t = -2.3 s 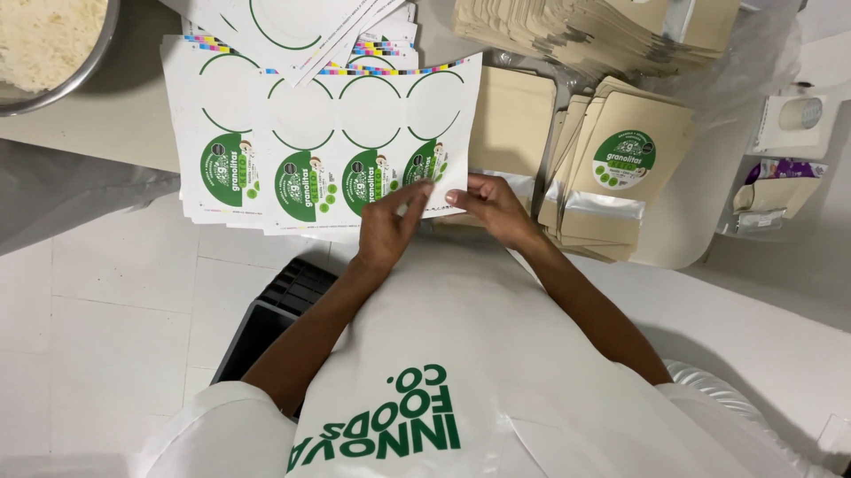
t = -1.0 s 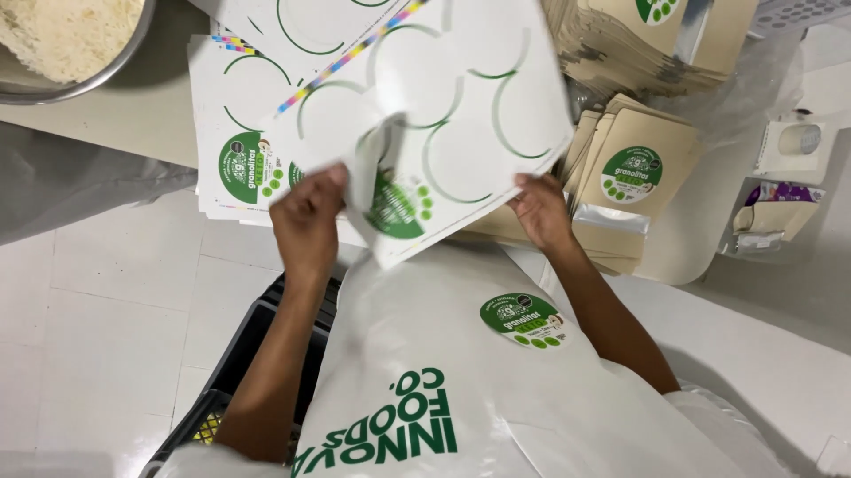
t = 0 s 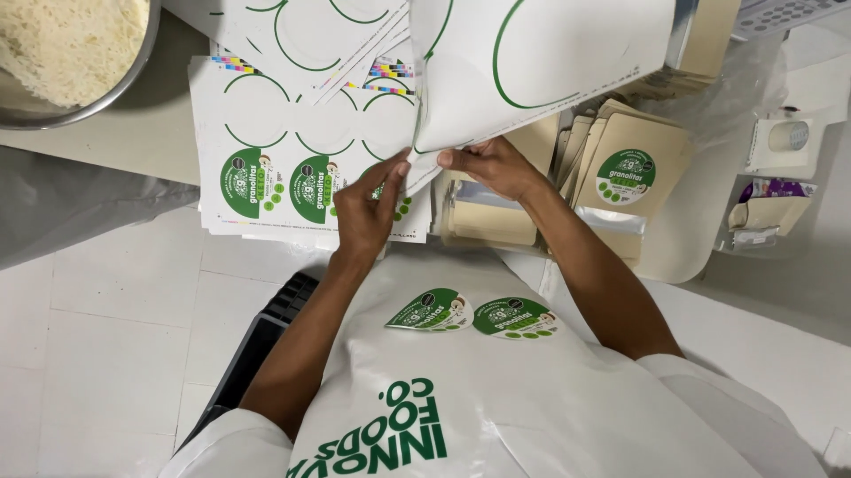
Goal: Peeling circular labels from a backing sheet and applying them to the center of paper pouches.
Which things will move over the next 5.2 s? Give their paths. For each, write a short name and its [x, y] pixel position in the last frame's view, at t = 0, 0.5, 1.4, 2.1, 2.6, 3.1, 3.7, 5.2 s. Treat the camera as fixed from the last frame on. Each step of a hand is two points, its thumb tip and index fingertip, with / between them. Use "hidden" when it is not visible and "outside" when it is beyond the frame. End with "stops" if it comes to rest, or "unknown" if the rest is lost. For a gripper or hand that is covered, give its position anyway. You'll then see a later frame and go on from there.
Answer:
white label backing sheet: [512, 73] [325, 53] [346, 26] stops
round green and white label: [515, 317] [515, 317] [515, 317] [515, 317] [515, 317] [515, 317] [515, 317] [555, 313]
round green and white label: [429, 311] [429, 311] [429, 311] [429, 311] [429, 311] [449, 309] [503, 159] [633, 153]
round green and white label: [416, 133] [260, 104] [477, 151] [515, 145] [539, 142] [636, 152] [636, 152] hidden
kraft paper pouch: [495, 193] [495, 193] [495, 193] [495, 193] [551, 140] [634, 161] [634, 161] hidden
left hand: [404, 166]/[409, 156] [213, 113]/[224, 111] [466, 155]/[430, 138] [482, 114]/[482, 80] [512, 83]/[506, 78] [482, 93]/[472, 81] [513, 136]/[498, 143] [527, 263]/[534, 264]
right hand: [441, 160]/[428, 127] [397, 69]/[402, 56] [495, 151]/[498, 157] [534, 148]/[544, 130] [566, 167]/[578, 158] [497, 251]/[495, 267] [542, 145]/[550, 145] [571, 295]/[575, 304]

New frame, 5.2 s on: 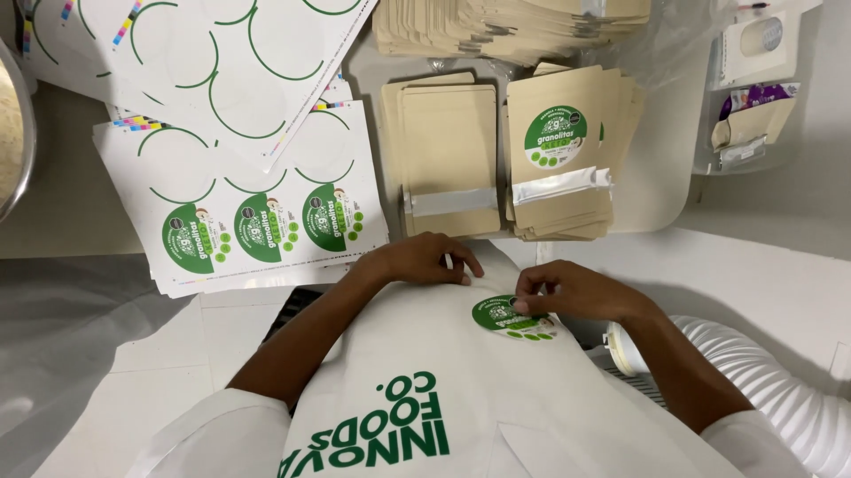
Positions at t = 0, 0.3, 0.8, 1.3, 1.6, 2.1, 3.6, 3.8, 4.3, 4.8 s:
white label backing sheet: [233, 60] [233, 60] [233, 60] [233, 60] [233, 60] [190, 36] [171, 70] stops
white label backing sheet: [243, 189] [243, 189] [243, 189] [243, 189] [243, 189] [243, 189] [341, 161] [358, 155] [367, 157] [373, 145]
round green and white label: [513, 316] [501, 201] [450, 150] [449, 150] [457, 154] [556, 147] [602, 133] stops
round green and white label: [332, 216] [332, 216] [332, 216] [332, 216] [332, 216] [332, 216] [308, 162] [502, 320] [496, 304] [496, 304]
round green and white label: [266, 228] [266, 228] [266, 228] [266, 228] [266, 228] [266, 228] [359, 204] [383, 182] [384, 186] [425, 317]
round green and white label: [195, 238] [195, 238] [195, 238] [195, 238] [195, 238] hidden hidden [320, 228] [321, 241] [338, 216]
kraft paper pouch: [449, 159] [449, 159] [449, 159] [449, 159] [459, 162] [559, 157] [595, 145] stops
left hand: [469, 279]/[479, 274] [437, 165]/[457, 194] [434, 132]/[426, 132] [413, 119]/[413, 96] [413, 115]/[405, 106] [295, 57]/outside [275, 196]/[278, 188] [466, 359]/[477, 353] [369, 222]/[370, 211] [352, 344]/[383, 326]
right hand: [513, 307]/[522, 312] [515, 190]/[515, 189] [466, 135]/[475, 133] [431, 203]/[425, 167] [488, 161]/[509, 149] [498, 175]/[539, 133] [459, 209]/[452, 199] [409, 210]/[409, 195] [410, 225]/[403, 210] [404, 220]/[405, 202]

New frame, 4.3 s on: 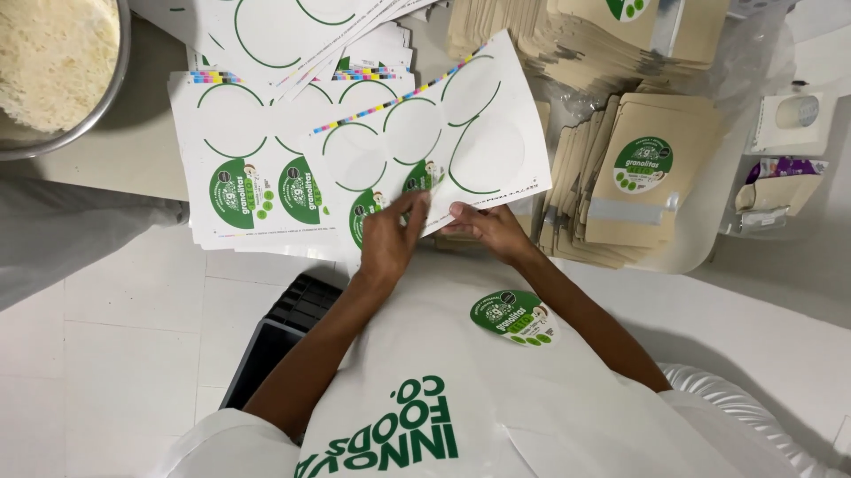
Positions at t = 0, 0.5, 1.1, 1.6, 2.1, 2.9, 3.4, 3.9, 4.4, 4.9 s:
white label backing sheet: [425, 146] [428, 138] [413, 93] [361, 30] [278, 25] stops
round green and white label: [423, 183] [439, 318] [434, 302] [434, 302] [434, 302] [434, 302] [434, 302] [434, 302] [503, 169] [498, 157]
round green and white label: [367, 216] [383, 199] [359, 162] [126, 128] [440, 164] [505, 153] [522, 157] [636, 153] stops
kraft paper pouch: [521, 147] [521, 147] [521, 147] [521, 147] [521, 147] [521, 147] [526, 164] [635, 163] stops
left hand: [429, 200]/[429, 192] [411, 301]/[434, 295] [360, 197]/[363, 188] [161, 163]/[163, 156] [427, 186]/[380, 145] [475, 128]/[471, 106] [500, 107]/[497, 101] [454, 117]/[447, 106] [491, 145]/[481, 155] [481, 133]/[463, 99]
right hand: [457, 215]/[452, 201] [450, 211]/[451, 196] [403, 202]/[400, 169] [373, 57]/[380, 60] [460, 160]/[465, 162] [526, 155]/[543, 143] [549, 178]/[562, 172] [499, 234]/[496, 246] [523, 153]/[523, 162] [519, 145]/[538, 133]

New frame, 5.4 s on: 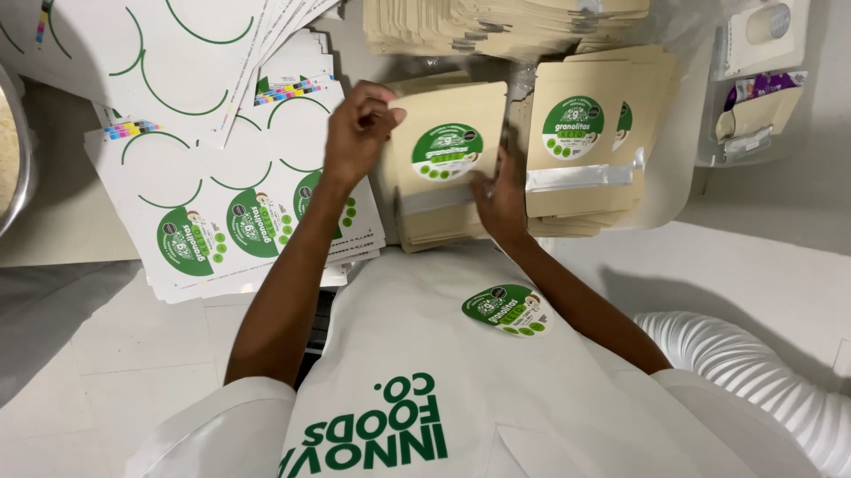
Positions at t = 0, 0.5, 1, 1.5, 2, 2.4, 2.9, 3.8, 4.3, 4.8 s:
white label backing sheet: [233, 189] [233, 189] [233, 189] [233, 189] [233, 189] [236, 188] [290, 199] [320, 174] [350, 167] [356, 159]
round green and white label: [505, 309] [505, 309] [463, 165] [445, 147] [449, 151] [584, 121] [602, 139] stops
round green and white label: [447, 151] [558, 130] stops
round green and white label: [319, 203] [319, 203] [319, 203] [319, 203] [319, 203] [317, 198] [366, 205] [361, 179] [503, 310] [503, 310]
round green and white label: [258, 222] [258, 222] [258, 222] [258, 222] [258, 222] [260, 221] [305, 231] [342, 231] [376, 201] [326, 188]
round green and white label: [191, 240] [191, 240] [191, 240] [191, 240] [191, 240] [192, 239] [240, 256] [266, 251] [320, 250] [324, 265]
kraft paper pouch: [448, 162] [551, 141] stops
kraft paper pouch: hidden [444, 161] [444, 161] [444, 161] [449, 164] [582, 132] [597, 147] stops
left hand: [403, 112]/[393, 102] [438, 216]/[440, 203] [437, 151]/[433, 160] [428, 135]/[416, 134] [417, 104]/[412, 103] [371, 234]/[370, 189] [399, 249]/[393, 229] [301, 208]/[314, 209] [413, 269]/[423, 261] [264, 222]/[274, 215]
right hand: [473, 171]/[510, 128] [514, 271]/[506, 277] [480, 148]/[487, 152] [463, 125]/[483, 135] [463, 185]/[487, 149] [616, 159]/[631, 143] [396, 224]/[386, 215] [420, 228]/[414, 216] [407, 217]/[406, 210] [408, 217]/[404, 200]

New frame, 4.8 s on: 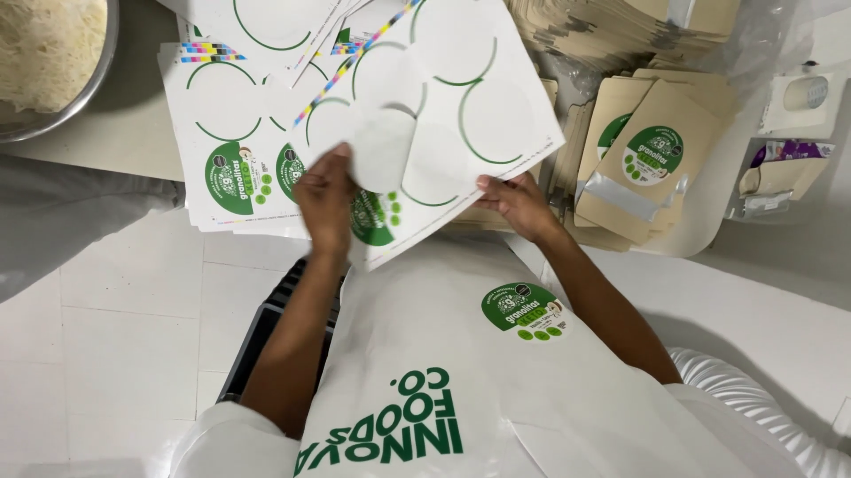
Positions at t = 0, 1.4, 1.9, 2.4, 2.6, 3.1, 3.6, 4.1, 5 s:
white label backing sheet: [423, 122] [353, 30] outside stops
round green and white label: [382, 149] [420, 280] [420, 280] [420, 280] [420, 280] [420, 280] [420, 280] [527, 141] [523, 121]
round green and white label: [375, 216] [159, 106] [472, 149] [509, 133] [512, 132] [526, 127] [653, 128] stops
kraft paper pouch: [536, 125] [536, 125] [536, 125] [536, 125] [536, 125] [540, 126] [650, 138] stops
left hand: [344, 150]/[353, 147] [187, 142]/[197, 129] [450, 156]/[415, 126] [488, 125]/[480, 124] [479, 110]/[476, 84] [502, 70]/[495, 63] [477, 58]/[471, 55] [509, 119]/[494, 133] [495, 82]/[497, 67]
right hand: [476, 179]/[473, 164] [359, 34]/[372, 46] [485, 144]/[490, 149] [527, 132]/[535, 133] [529, 126]/[549, 111] [556, 151]/[579, 133] [523, 196]/[515, 198] [543, 126]/[543, 134] [510, 174]/[517, 145]

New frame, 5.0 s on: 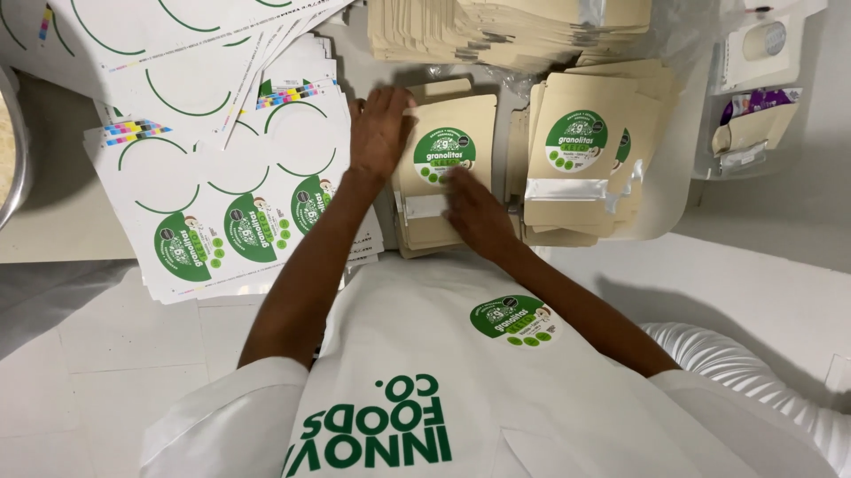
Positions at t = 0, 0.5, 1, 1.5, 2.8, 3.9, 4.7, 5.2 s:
white label backing sheet: [231, 190] [231, 190] [231, 190] [231, 190] [238, 196] [343, 167] [365, 158] [376, 161]
round green and white label: [512, 320] [512, 320] [504, 204] [446, 156] [589, 156] stops
round green and white label: [444, 157] [582, 144] [587, 150] [587, 150] hidden hidden hidden hidden
round green and white label: [312, 204] [312, 204] [312, 204] [312, 204] [323, 207] [463, 279] [459, 342] [459, 342]
round green and white label: [257, 228] [257, 228] [257, 228] [257, 228] [259, 231] [368, 202] [322, 149] [359, 376]
round green and white label: [189, 246] [189, 246] [189, 246] [189, 246] [190, 250] [318, 237] [334, 250] [356, 237]
kraft paper pouch: [447, 170] [582, 153] [587, 159] [587, 159] hidden hidden hidden hidden
left hand: [412, 119]/[410, 106] [457, 240]/[469, 225] [438, 194]/[451, 216] [428, 147]/[417, 153] [360, 250]/[356, 235] [423, 341]/[430, 330] [304, 230]/[304, 225] [349, 319]/[346, 292]
right hand: [443, 210]/[444, 179] [592, 187]/[608, 174] [516, 190]/[520, 195] [462, 146]/[472, 145] [546, 176]/[556, 163] [418, 229]/[418, 209] [402, 228]/[401, 222] [391, 251]/[389, 236]

